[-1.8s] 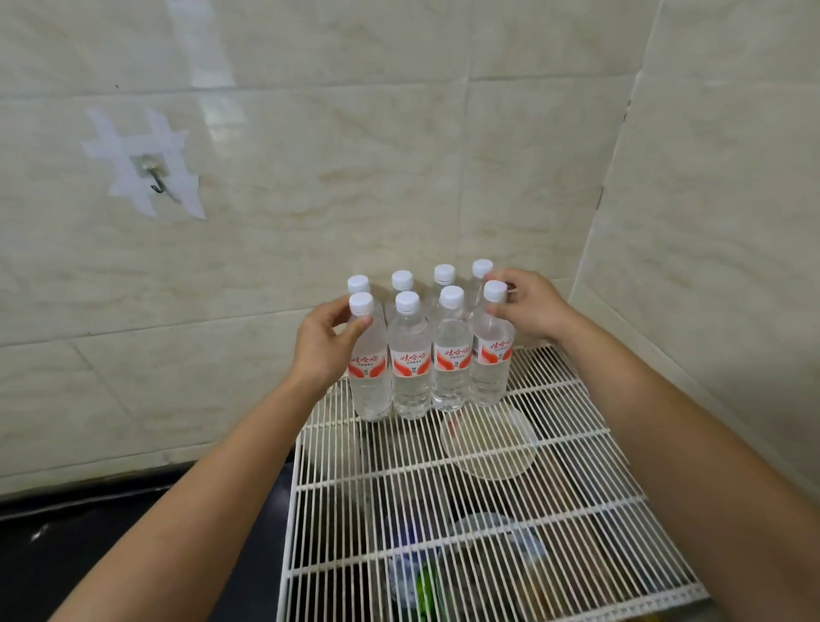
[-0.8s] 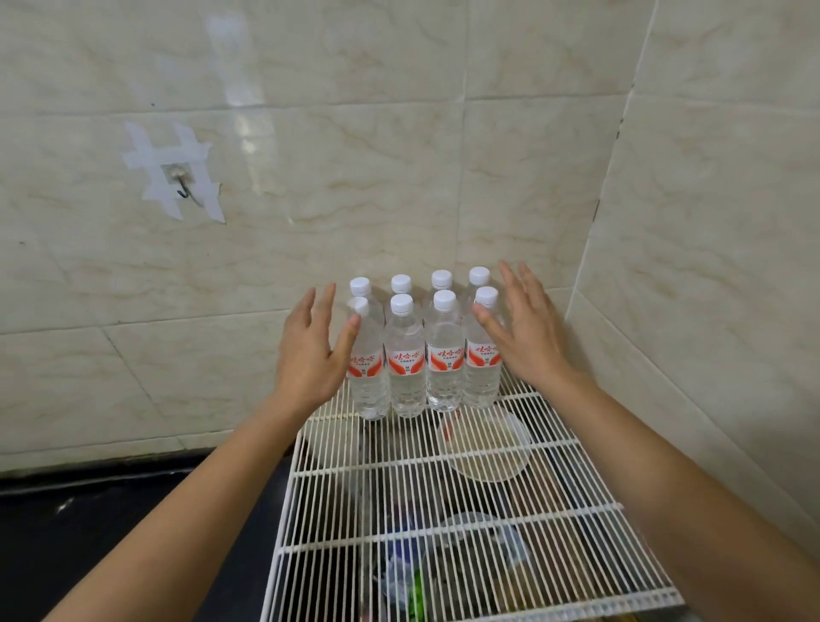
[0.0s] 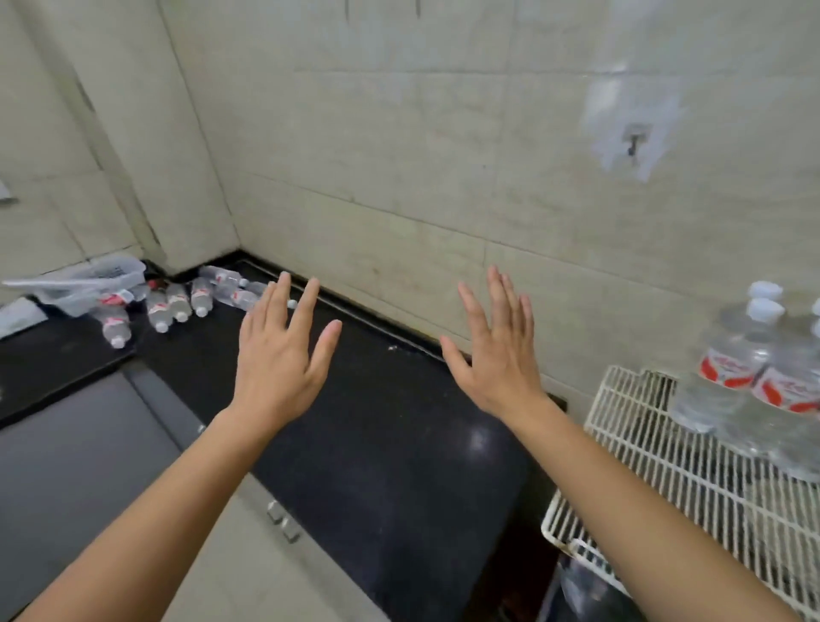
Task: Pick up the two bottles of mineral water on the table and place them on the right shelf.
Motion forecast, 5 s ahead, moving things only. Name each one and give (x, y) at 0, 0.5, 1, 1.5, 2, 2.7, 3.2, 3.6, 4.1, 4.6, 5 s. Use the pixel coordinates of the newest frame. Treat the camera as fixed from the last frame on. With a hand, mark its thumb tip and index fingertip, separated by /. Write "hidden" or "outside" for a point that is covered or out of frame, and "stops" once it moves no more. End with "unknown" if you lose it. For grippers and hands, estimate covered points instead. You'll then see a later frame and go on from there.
white-capped water bottle: (113, 323) (113, 323) (113, 323) (113, 323) (113, 323) (116, 319) (101, 303) (158, 333) (185, 355) (194, 344) (236, 327)
white-capped water bottle: (158, 309) (158, 309) (158, 309) (158, 309) (158, 309) (153, 299) (142, 306) (177, 345) (191, 356) (208, 351) (217, 332)
left hand: (332, 325)/(310, 288) (111, 300)/(98, 275) (56, 287)/(40, 274) (29, 311)/(19, 290) (86, 318)/(106, 297) (123, 331)/(133, 318) (100, 280)/(98, 286) (161, 310)/(160, 313) (186, 337)/(191, 334) (206, 319)/(207, 327) (253, 294)/(258, 303)
right hand: (448, 338)/(465, 282) (201, 298)/(208, 258) (145, 282)/(153, 247) (99, 282)/(104, 257) (144, 304)/(159, 292) (156, 308)/(172, 300) (147, 295)/(152, 285) (188, 338)/(201, 326) (189, 349)/(205, 335) (218, 339)/(239, 339) (245, 324)/(256, 328)

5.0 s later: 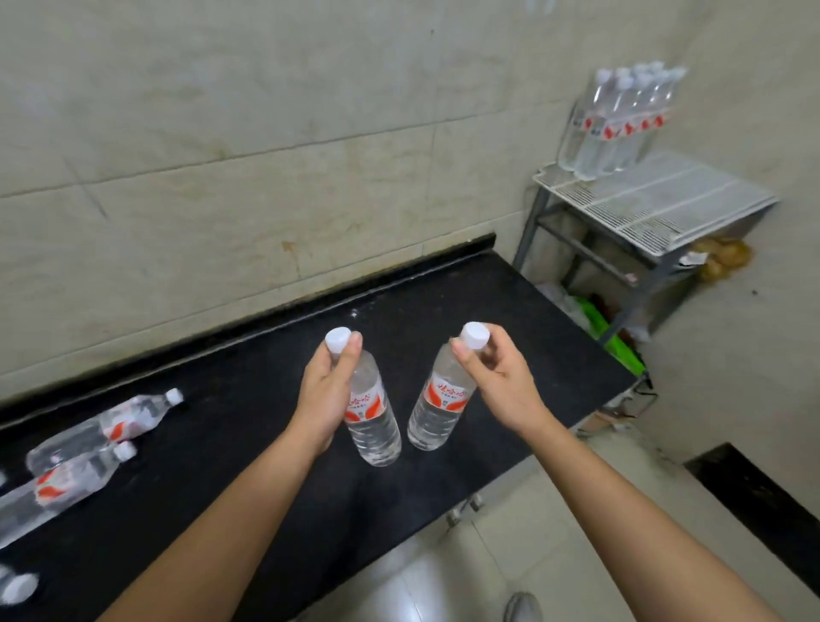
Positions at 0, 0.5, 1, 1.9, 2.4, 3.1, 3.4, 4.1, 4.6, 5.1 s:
white-capped water bottle: (366, 401) (656, 292) (755, 194) (624, 152) (619, 152) (623, 146) (605, 153) (600, 155) (599, 162) (599, 162)
white-capped water bottle: (445, 390) (774, 289) outside (693, 117) (675, 126) (683, 126) (664, 133) (653, 133) (693, 114) hidden
left hand: (358, 339)/(365, 345) (704, 228)/(696, 235) outside/(804, 133) (670, 94)/(658, 97) (670, 97)/(656, 97) (682, 109)/(647, 101) (663, 141)/(634, 141) (657, 143)/(635, 139) (652, 164)/(616, 159) (702, 282)/(664, 290)
right hand: (456, 346)/(459, 339) (772, 240)/(758, 243) outside (695, 81)/(682, 83) (677, 99)/(662, 91) (686, 111)/(671, 107) (666, 156)/(656, 144) (654, 156)/(649, 136) (663, 166)/(660, 131) (653, 255)/(632, 209)

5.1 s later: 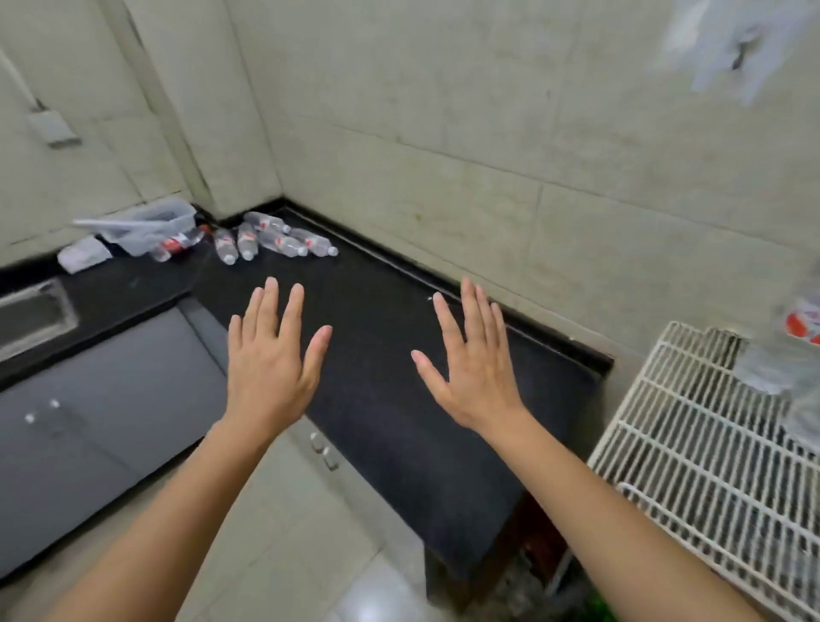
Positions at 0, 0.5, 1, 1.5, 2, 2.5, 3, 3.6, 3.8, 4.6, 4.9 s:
white-capped water bottle: (225, 245) (225, 245) (225, 245) (225, 245) (225, 245) (221, 246) (225, 237) (232, 234) (230, 234) (218, 172) (179, 194)
white-capped water bottle: (247, 240) (247, 240) (247, 240) (247, 240) (247, 240) (242, 241) (248, 228) (253, 230) (259, 237) (207, 187) (133, 217)
left hand: (321, 330)/(294, 294) (70, 309)/(43, 282) (123, 236)/(107, 223) (157, 230)/(148, 217) (206, 243)/(215, 229) (214, 253)/(231, 245) (229, 240)/(239, 230) (233, 240)/(235, 223) (229, 241)/(233, 222) (224, 149)/(246, 157) (185, 168)/(216, 174)
right hand: (420, 350)/(444, 294) (176, 309)/(191, 261) (181, 242)/(191, 214) (210, 233)/(220, 215) (233, 251)/(254, 246) (239, 259)/(244, 260) (262, 224)/(266, 224) (243, 234)/(267, 213) (249, 239)/(272, 229) (217, 176)/(241, 172) (164, 198)/(159, 185)

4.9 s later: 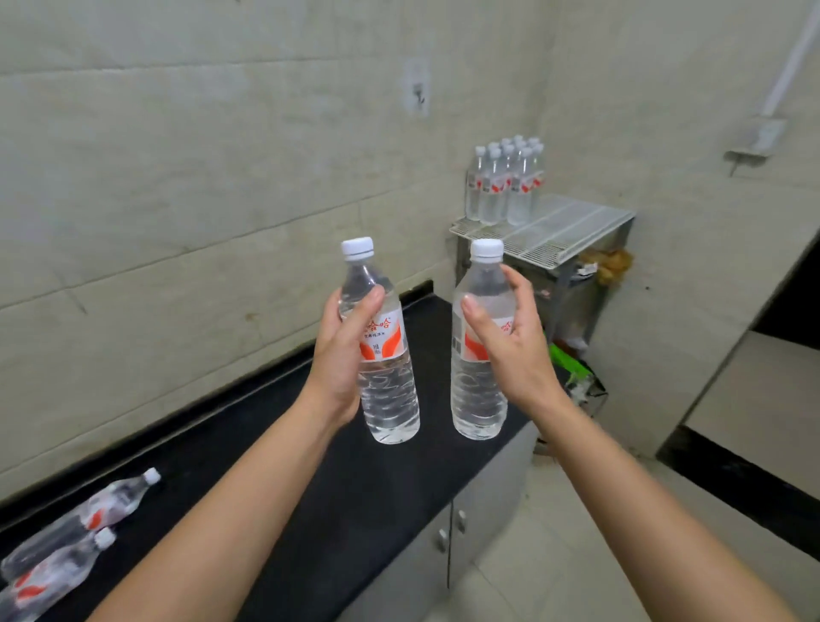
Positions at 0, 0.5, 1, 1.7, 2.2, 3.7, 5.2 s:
white-capped water bottle: (379, 342) (561, 269) (584, 175) (604, 152) (551, 160) (557, 162) hidden
white-capped water bottle: (482, 341) (633, 287) (645, 186) (638, 151) (583, 159) (588, 149) hidden
left hand: (381, 295)/(376, 287) (571, 237)/(545, 231) (595, 151)/(570, 149) (596, 143)/(575, 146) (541, 151)/(520, 155) (561, 191)/(534, 187) (172, 541)/(75, 591)
right hand: (462, 301)/(491, 264) (624, 246)/(623, 242) (644, 157)/(646, 158) (633, 133)/(625, 135) (571, 148)/(571, 141) (564, 175)/(556, 154) (210, 461)/(167, 431)

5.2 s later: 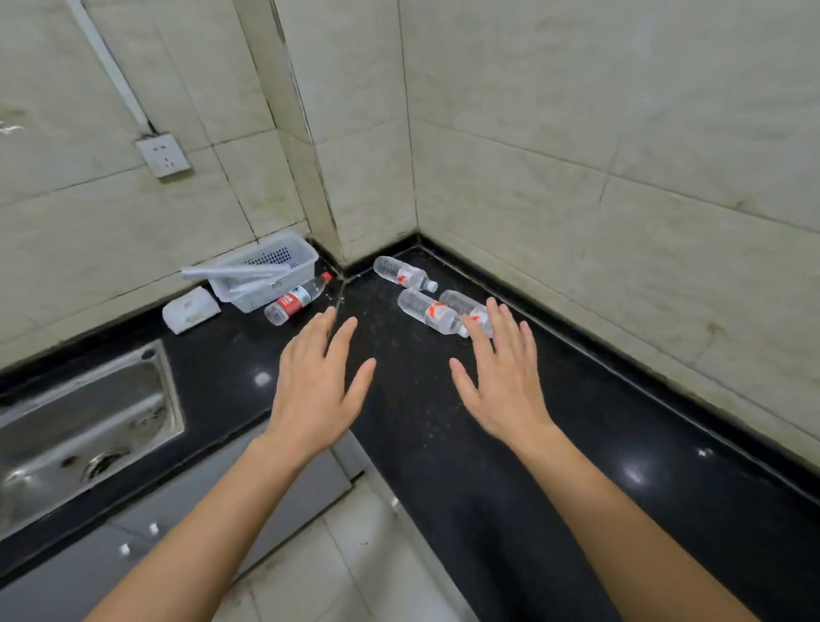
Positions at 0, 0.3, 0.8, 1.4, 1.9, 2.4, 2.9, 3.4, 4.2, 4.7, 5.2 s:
white-capped water bottle: (432, 313) (432, 313) (432, 313) (426, 320) (418, 359) (435, 337) (429, 340) (452, 340) hidden hidden hidden
white-capped water bottle: (469, 310) (469, 310) (469, 310) (477, 319) (488, 373) (505, 368) (505, 379) (491, 416) hidden hidden hidden
left hand: (368, 360)/(347, 323) (393, 311)/(381, 283) (431, 316)/(440, 292) (440, 335)/(441, 313) (439, 371)/(433, 351) (445, 342)/(433, 323) (434, 355)/(434, 319) (467, 340)/(467, 327) unknown
right hand: (458, 362)/(471, 317) (452, 333)/(463, 299) (477, 324)/(497, 301) (476, 353)/(496, 327) (489, 405)/(514, 381) (514, 347)/(528, 350) (486, 381)/(530, 365) (482, 410)/(531, 425) unknown

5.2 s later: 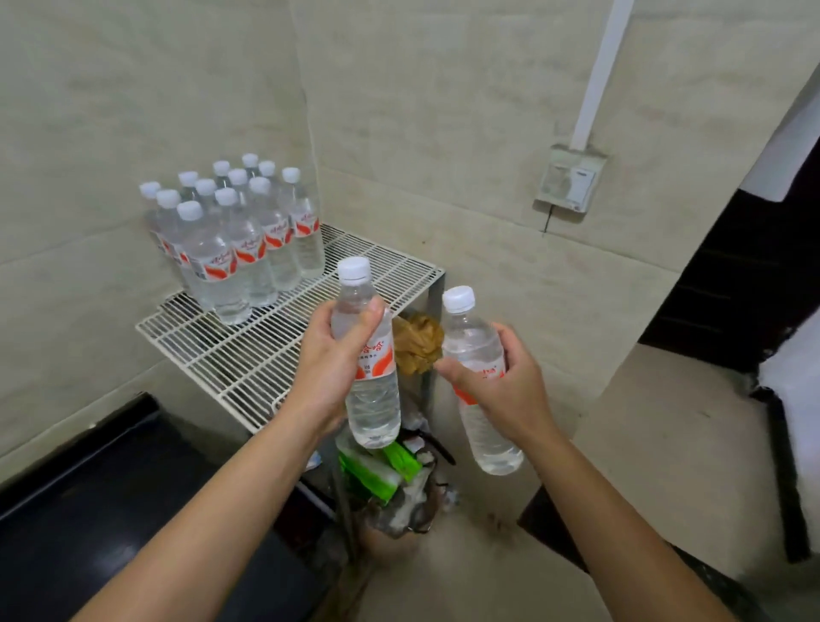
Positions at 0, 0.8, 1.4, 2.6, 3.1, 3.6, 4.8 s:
white-capped water bottle: (366, 354) (293, 271) (252, 274) (227, 285) (227, 284) (228, 284) (236, 273)
white-capped water bottle: (482, 382) (354, 237) (287, 255) (264, 268) (271, 251) (279, 247) (275, 253)
left hand: (380, 305)/(369, 296) (287, 233)/(263, 231) (272, 258)/(227, 249) (269, 315)/(242, 303) (270, 313)/(241, 305) (270, 314)/(243, 307) (259, 279)/(212, 264)
right hand: (435, 366)/(464, 334) (337, 219)/(332, 212) (277, 259)/(273, 239) (288, 304)/(277, 282) (276, 249)/(275, 207) (244, 210)/(242, 203) (278, 271)/(268, 228)

